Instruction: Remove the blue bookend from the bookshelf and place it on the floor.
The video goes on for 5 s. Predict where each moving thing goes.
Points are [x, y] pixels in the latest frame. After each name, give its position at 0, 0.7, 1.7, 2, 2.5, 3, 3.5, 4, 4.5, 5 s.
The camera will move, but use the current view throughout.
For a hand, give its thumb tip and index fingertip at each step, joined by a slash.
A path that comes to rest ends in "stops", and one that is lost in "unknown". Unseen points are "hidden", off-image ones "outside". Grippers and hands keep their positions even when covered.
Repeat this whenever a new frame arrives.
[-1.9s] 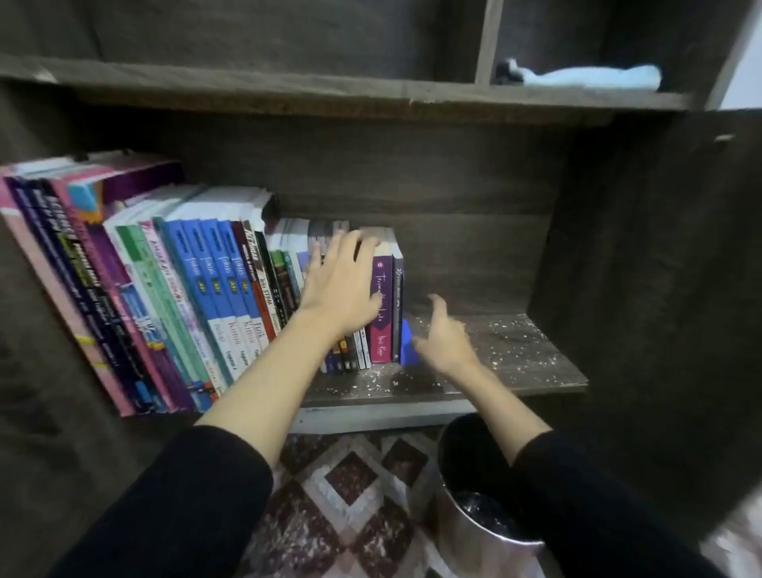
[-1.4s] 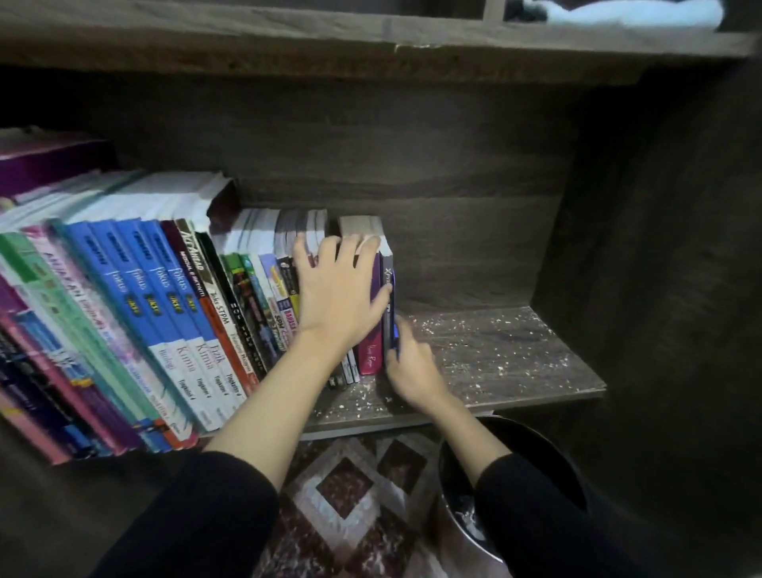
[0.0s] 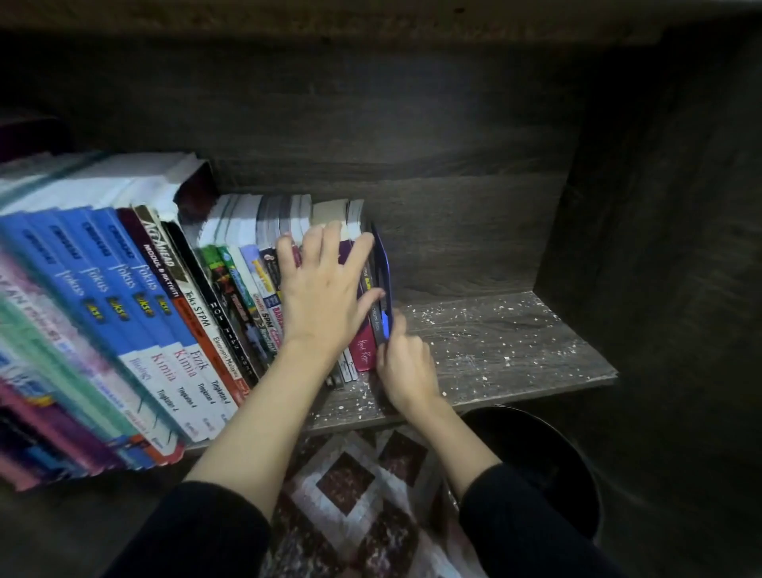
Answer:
blue metal bookend: [385, 292] [400, 291] [418, 292] [445, 296] [502, 294] [555, 266] [731, 296] outside outside outside
left hand: [379, 288]/[357, 238] [377, 315]/[379, 290] [385, 326]/[373, 301] [389, 322]/[372, 302] [389, 328]/[385, 276] [439, 305]/[434, 315] [500, 343]/[498, 328] [558, 564]/[550, 539] outside outside
right hand: [387, 340]/[397, 304] [408, 339]/[412, 303] [430, 330]/[421, 315] [459, 333]/[451, 320] [511, 337]/[501, 324] [567, 315]/[551, 306] outside outside outside/[673, 563] outside

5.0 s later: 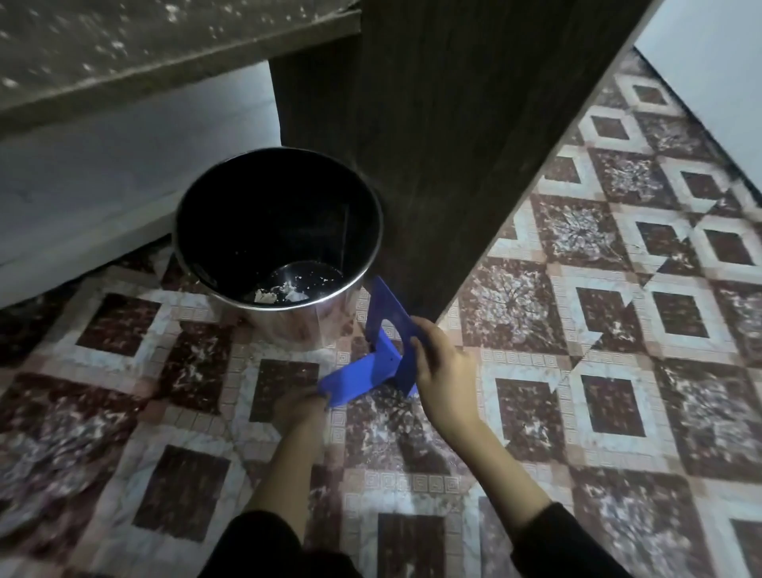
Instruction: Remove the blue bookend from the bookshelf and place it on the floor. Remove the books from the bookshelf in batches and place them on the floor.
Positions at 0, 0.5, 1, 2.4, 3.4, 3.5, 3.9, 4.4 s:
blue metal bookend: [386, 349] [380, 350] [355, 381] stops
left hand: [327, 399]/[324, 394] [326, 395]/[323, 399] [331, 356]/[332, 358] unknown
right hand: [413, 336]/[409, 316] [408, 353]/[405, 337] [394, 320]/[392, 292] unknown

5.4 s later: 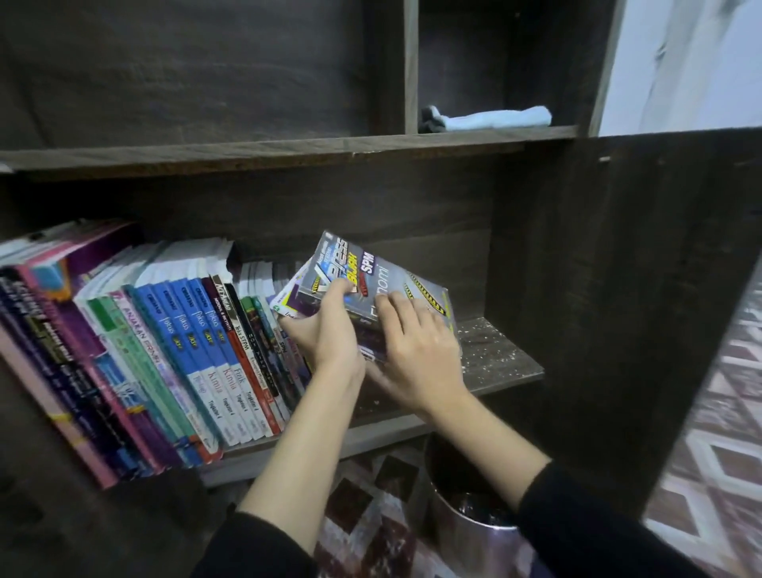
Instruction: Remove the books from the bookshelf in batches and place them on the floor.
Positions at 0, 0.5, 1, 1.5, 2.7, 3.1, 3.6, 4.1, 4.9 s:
book bundle with grey Ekonomi Asas cover: [369, 298] [389, 324] [255, 452] outside [256, 549] [251, 554] stops
left hand: [353, 281]/[315, 292] [351, 281]/[331, 276] [206, 398]/[198, 368] [162, 557]/[156, 535] [232, 559]/[227, 574] [227, 575]/outside [245, 549]/[242, 545] [264, 518]/[265, 516] [269, 348]/[276, 325]
right hand: [364, 350]/[384, 301] [397, 302]/[400, 292] [266, 453]/[289, 391] outside/[235, 535] [254, 524]/[276, 536] [250, 538]/[262, 542] [283, 517]/[282, 526] [297, 505]/[292, 501] [309, 362]/[328, 336]

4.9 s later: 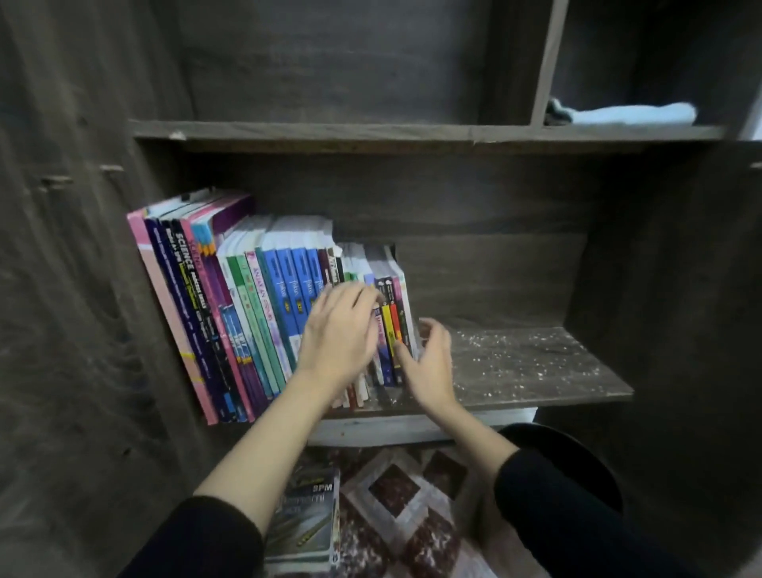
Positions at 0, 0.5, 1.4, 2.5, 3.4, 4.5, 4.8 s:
book bundle with pastel cartoon cover: [396, 322] [395, 312] [398, 313] [418, 260] [434, 345] [332, 557] [340, 516]
left hand: [369, 319]/[377, 299] [366, 293]/[378, 257] [361, 299]/[368, 271] [420, 260]/[366, 253] [394, 310]/[384, 307] [298, 513]/[315, 517] [298, 521]/[314, 534]
right hand: [398, 340]/[417, 319] [381, 317]/[405, 298] [389, 343]/[411, 321] [427, 316]/[443, 281] [464, 357]/[450, 321] [343, 551]/[347, 550] [354, 512]/[357, 525]

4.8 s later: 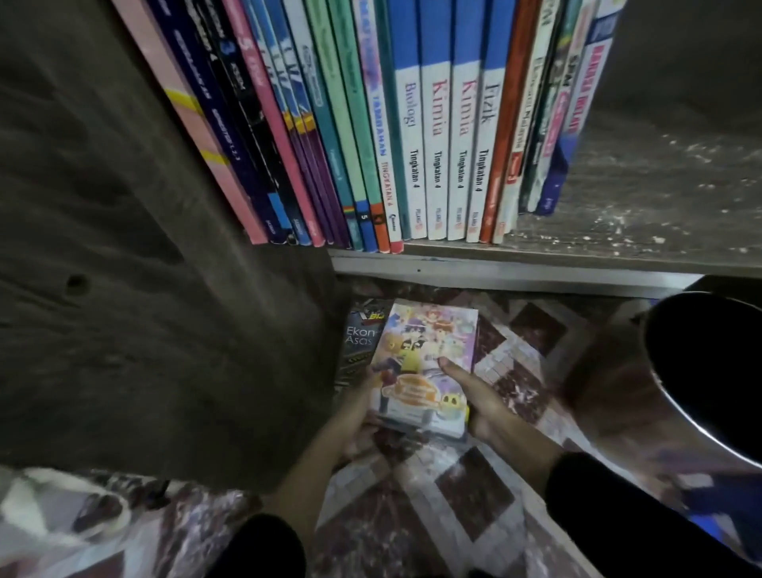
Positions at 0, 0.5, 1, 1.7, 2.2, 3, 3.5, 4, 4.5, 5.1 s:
book bundle with pastel cartoon cover: [423, 367] [378, 332] [377, 333] [381, 343] stops
book bundle with blue PT3 Bahasa cover: [574, 113] [574, 113] [574, 113] [574, 113] [574, 113] [564, 39] [565, 54] [551, 55] [561, 51] [591, 31]
left hand: [375, 367]/[391, 380] [333, 334]/[337, 347] [354, 346]/[345, 329] [437, 319]/[450, 314] [617, 90]/[637, 19] outside outside outside outside outside
right hand: [437, 363]/[434, 370] [390, 319]/[390, 335] [393, 336]/[407, 332] [494, 319]/[483, 317] [618, 138]/[642, 110] [559, 52]/outside [537, 113]/[585, 55] [523, 113]/[581, 48] [513, 122]/[598, 49] [548, 104]/[605, 84]

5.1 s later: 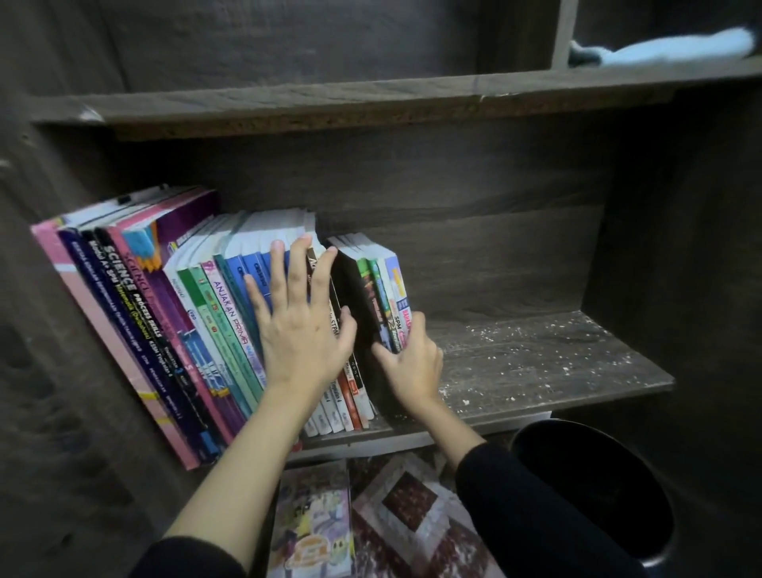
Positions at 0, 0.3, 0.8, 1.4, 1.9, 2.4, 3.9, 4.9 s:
book bundle with blue PT3 Bahasa cover: [383, 304] [400, 294] [419, 272] [467, 301] [534, 420] [471, 530] [418, 540] [396, 531]
left hand: [342, 306]/[323, 247] [401, 300]/[342, 232] [482, 253]/[406, 247] [451, 275]/[417, 275] [512, 372]/[476, 336] [423, 571]/[440, 475] [407, 531]/[389, 544] [394, 552]/[378, 508]
right hand: [372, 340]/[399, 326] [388, 325]/[415, 321] [427, 340]/[457, 301] [485, 364]/[475, 305] [570, 457]/[541, 369] [481, 577]/[489, 502] [437, 543]/[429, 533] [417, 540]/[427, 510]

